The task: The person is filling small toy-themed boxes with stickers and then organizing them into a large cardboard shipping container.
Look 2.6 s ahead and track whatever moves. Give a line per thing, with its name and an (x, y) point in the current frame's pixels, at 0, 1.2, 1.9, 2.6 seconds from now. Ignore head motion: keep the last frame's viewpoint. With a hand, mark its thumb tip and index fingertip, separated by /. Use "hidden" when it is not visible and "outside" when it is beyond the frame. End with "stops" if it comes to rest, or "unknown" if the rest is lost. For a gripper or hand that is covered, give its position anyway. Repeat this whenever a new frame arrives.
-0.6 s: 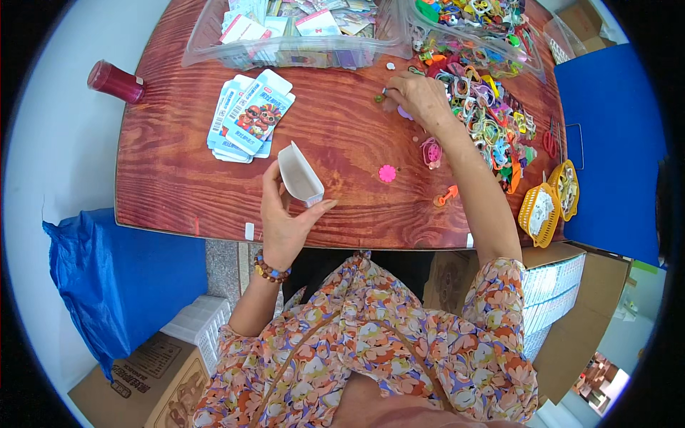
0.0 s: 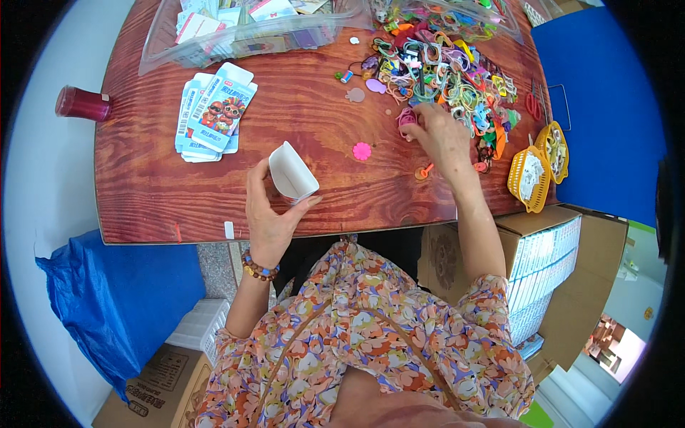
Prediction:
small open toy-themed box: (292, 173) (313, 164) (278, 163) (285, 136)
white and pink sticker card: (272, 9) (272, 9) (276, 13) (300, 111)
left hand: (314, 198)/(272, 160) (323, 186)/(292, 143) (301, 184)/(257, 145) (308, 153)/(261, 117)
right hand: (408, 121)/(418, 113) (405, 126)/(410, 114) outside (342, 98)/(343, 91)

